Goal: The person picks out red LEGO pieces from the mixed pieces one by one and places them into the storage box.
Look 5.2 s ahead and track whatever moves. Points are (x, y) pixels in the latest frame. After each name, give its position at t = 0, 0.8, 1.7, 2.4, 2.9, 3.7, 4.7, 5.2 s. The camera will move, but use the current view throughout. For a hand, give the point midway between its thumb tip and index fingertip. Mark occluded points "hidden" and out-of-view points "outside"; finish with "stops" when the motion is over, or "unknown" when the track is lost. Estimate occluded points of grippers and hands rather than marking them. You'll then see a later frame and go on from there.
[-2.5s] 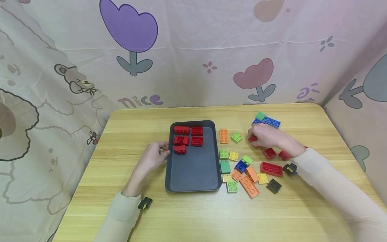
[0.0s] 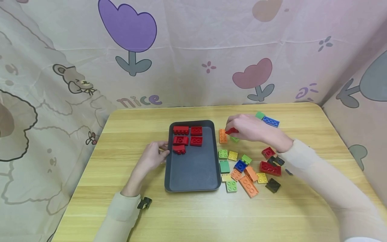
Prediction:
red 2x3 LEGO piece: (232, 131) (215, 136) (201, 146) (196, 152) (194, 154) (191, 155) (192, 153) (194, 152)
right hand: (225, 136) (208, 141) (195, 149) (190, 156) (189, 158) (188, 159) (186, 156) (193, 153)

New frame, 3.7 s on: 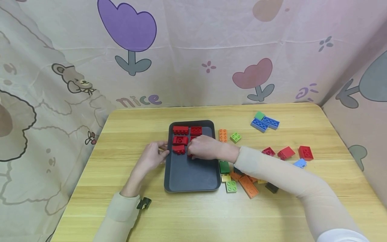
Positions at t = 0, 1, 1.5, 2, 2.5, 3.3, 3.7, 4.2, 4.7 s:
right hand: (188, 159) (186, 157) (193, 153) (211, 144) (224, 139) (243, 137) (252, 143) (259, 152) (261, 156)

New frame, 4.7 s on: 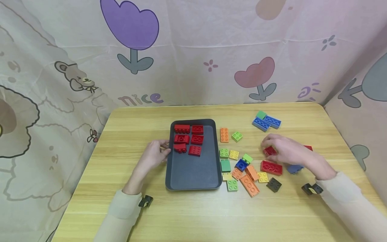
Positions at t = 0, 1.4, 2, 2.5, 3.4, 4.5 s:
small square red LEGO piece: (270, 151) (270, 151) (270, 148) (270, 143) (259, 139) (239, 140)
right hand: (262, 155) (262, 156) (263, 153) (263, 147) (253, 142) (232, 144)

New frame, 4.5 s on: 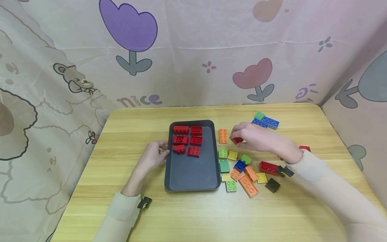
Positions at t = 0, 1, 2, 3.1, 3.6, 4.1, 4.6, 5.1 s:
small square red LEGO piece: (238, 140) (219, 143) (208, 150) stops
right hand: (231, 145) (212, 148) (202, 154) (201, 158) (201, 158) (200, 158) (201, 152) (210, 145)

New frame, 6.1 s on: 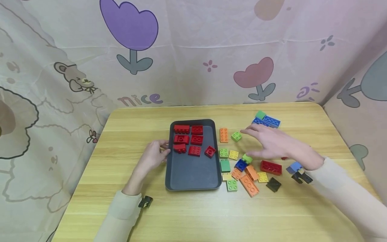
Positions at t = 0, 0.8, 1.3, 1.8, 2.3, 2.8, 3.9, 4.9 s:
long red LEGO piece: (271, 168) (271, 168) (271, 168) (271, 166) (271, 166) (270, 165) (266, 153) (247, 149)
right hand: (241, 144) (257, 156) (261, 164) (263, 169) (264, 169) (263, 169) (260, 156) (239, 152)

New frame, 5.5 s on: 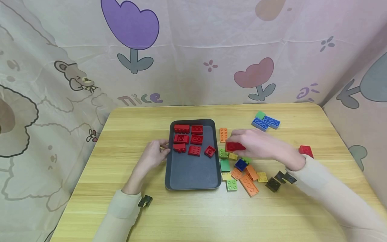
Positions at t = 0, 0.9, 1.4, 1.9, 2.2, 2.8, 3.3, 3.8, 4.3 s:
long red LEGO piece: (236, 147) (219, 149) (209, 152) (201, 155) (195, 158) (187, 161) (183, 162) (179, 163) (178, 165)
right hand: (227, 151) (211, 152) (201, 155) (193, 158) (188, 161) (181, 164) (178, 164) (174, 165) (175, 166)

